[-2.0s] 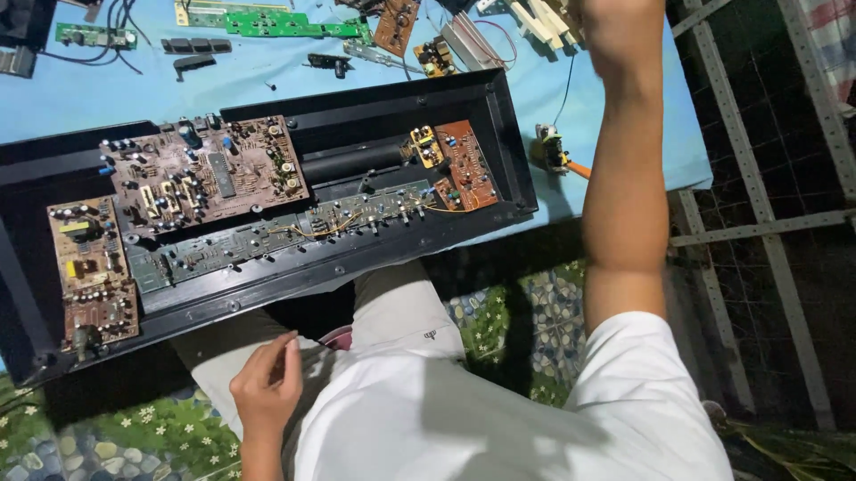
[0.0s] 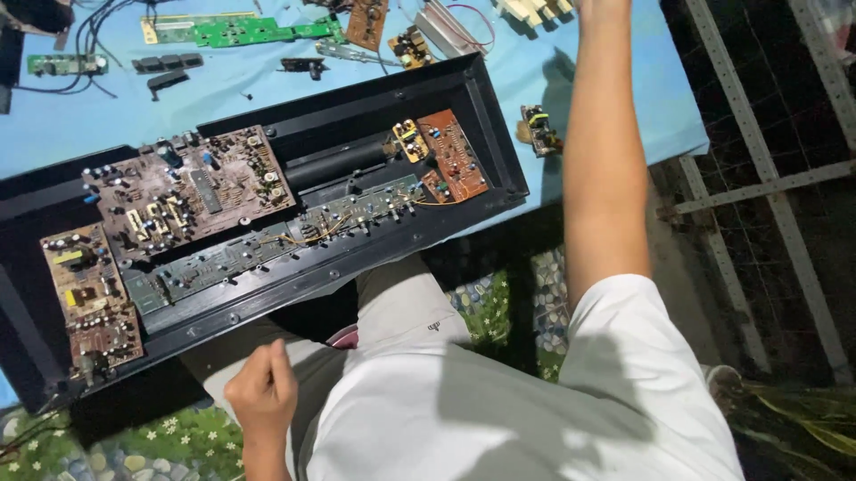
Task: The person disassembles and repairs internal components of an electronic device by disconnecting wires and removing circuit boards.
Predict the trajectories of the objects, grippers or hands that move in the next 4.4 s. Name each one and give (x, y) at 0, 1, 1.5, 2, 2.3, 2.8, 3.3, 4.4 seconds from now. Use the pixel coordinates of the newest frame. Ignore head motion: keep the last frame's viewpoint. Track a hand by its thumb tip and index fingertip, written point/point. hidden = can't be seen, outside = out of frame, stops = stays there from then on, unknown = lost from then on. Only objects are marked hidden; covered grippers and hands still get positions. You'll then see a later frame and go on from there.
thin dark wire: hidden (409, 163) (217, 142) (139, 134) (144, 153) stops
left hand: (279, 344)/(283, 375) (317, 309)/(322, 325) (151, 388)/(176, 395) (233, 363)/(234, 382) (245, 367)/(242, 374) (243, 367)/(247, 377) (244, 369)/(239, 378) (239, 370)/(239, 377)

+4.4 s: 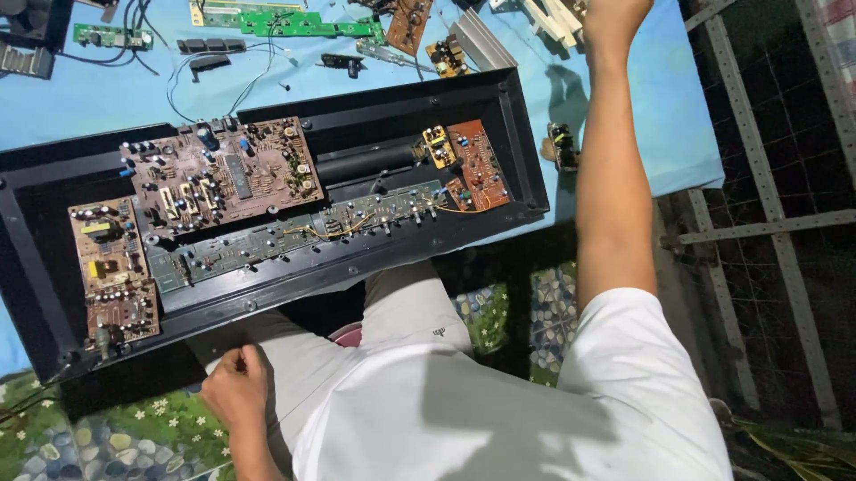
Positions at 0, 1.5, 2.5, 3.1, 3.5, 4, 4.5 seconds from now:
thin red wire: hidden (400, 351) (453, 326) (437, 315) (398, 295) (430, 293) (410, 299)
left hand: (243, 351)/(240, 358) (353, 385)/(353, 401) (352, 402)/(341, 422) (331, 398)/(329, 410) (298, 375)/(295, 400) (369, 350)/(360, 378) (381, 337)/(366, 365)
right hand: outside (463, 319)/(455, 313) (555, 262)/(557, 266) (549, 241)/(559, 247) (523, 240)/(520, 235) (541, 198)/(529, 199) (436, 187)/(422, 189)

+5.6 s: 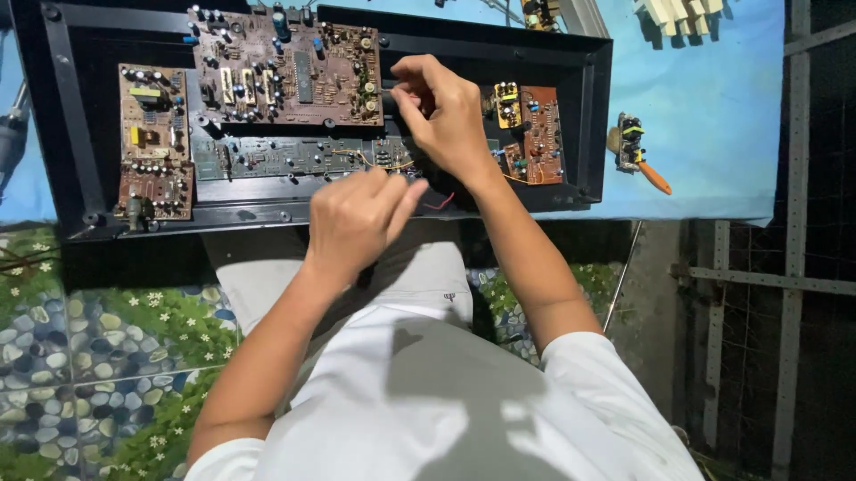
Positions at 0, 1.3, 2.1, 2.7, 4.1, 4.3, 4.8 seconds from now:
thin red wire: (441, 204) (420, 186) stops
left hand: (412, 167)/(389, 185) (361, 127)/(341, 76) (362, 124)/(349, 87) (361, 134)/(357, 90) stops

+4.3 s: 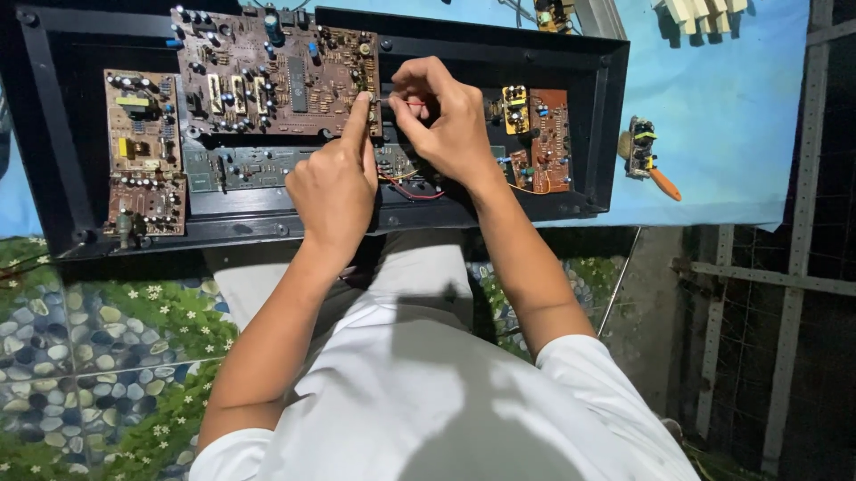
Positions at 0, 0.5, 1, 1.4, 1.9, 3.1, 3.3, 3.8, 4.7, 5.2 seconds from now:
right hand: (395, 101)/(398, 79) (394, 99)/(399, 81) (394, 98)/(398, 78) (396, 110)/(395, 103) stops

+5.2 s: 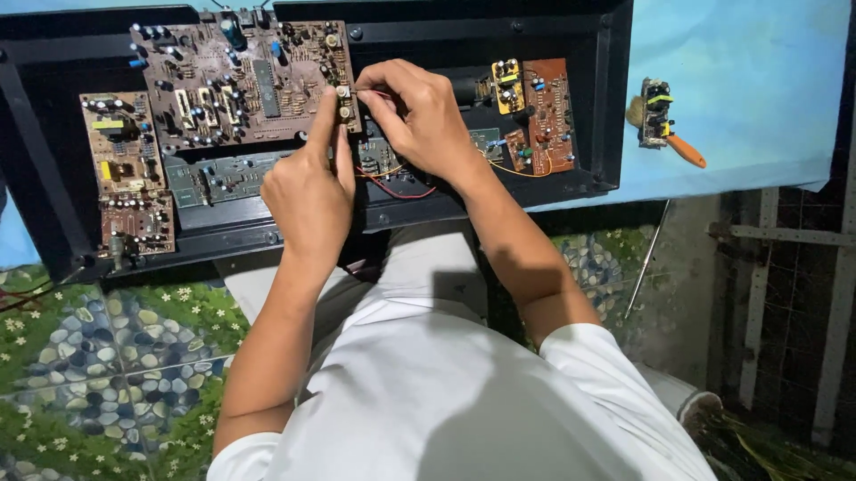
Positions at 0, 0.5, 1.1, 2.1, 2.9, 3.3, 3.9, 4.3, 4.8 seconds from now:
thin red wire: (411, 196) (407, 189) (405, 191) (403, 190) (404, 192) (402, 190) (403, 191) (403, 192) (389, 192)
left hand: (333, 132)/(314, 80) (310, 133)/(303, 103) stops
right hand: (368, 94)/(364, 87) (373, 94)/(372, 90) (369, 114)/(367, 110) (375, 115)/(365, 109) (372, 114)/(362, 110) (372, 114)/(362, 108) (372, 111)/(366, 108) (372, 111)/(366, 106) (339, 114)/(349, 109)

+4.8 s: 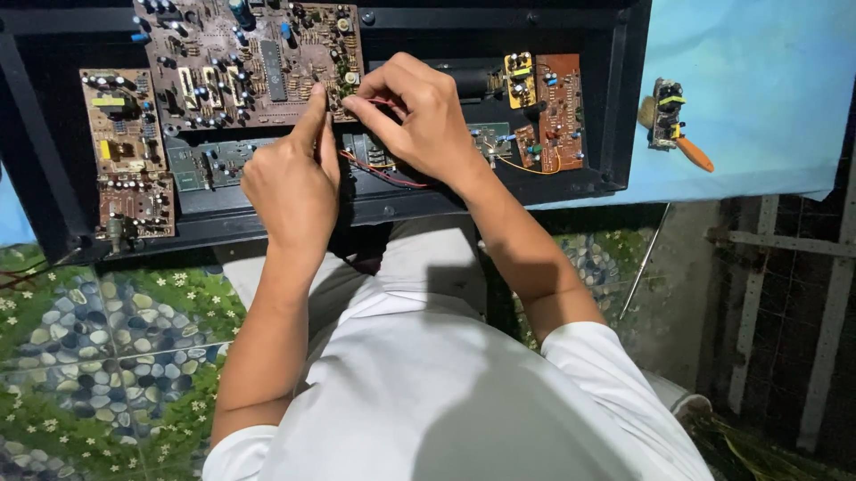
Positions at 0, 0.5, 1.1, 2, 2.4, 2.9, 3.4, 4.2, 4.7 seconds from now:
thin red wire: (399, 183) (383, 188) (386, 190) (382, 188) (378, 188) (380, 191) (384, 192) (385, 193) (365, 182)
right hand: (352, 101)/(362, 96) (353, 99)/(354, 90) (354, 100)/(355, 94) (354, 100)/(355, 95) (353, 100)/(352, 90) (356, 104)/(346, 89) (351, 101)/(353, 99) stops

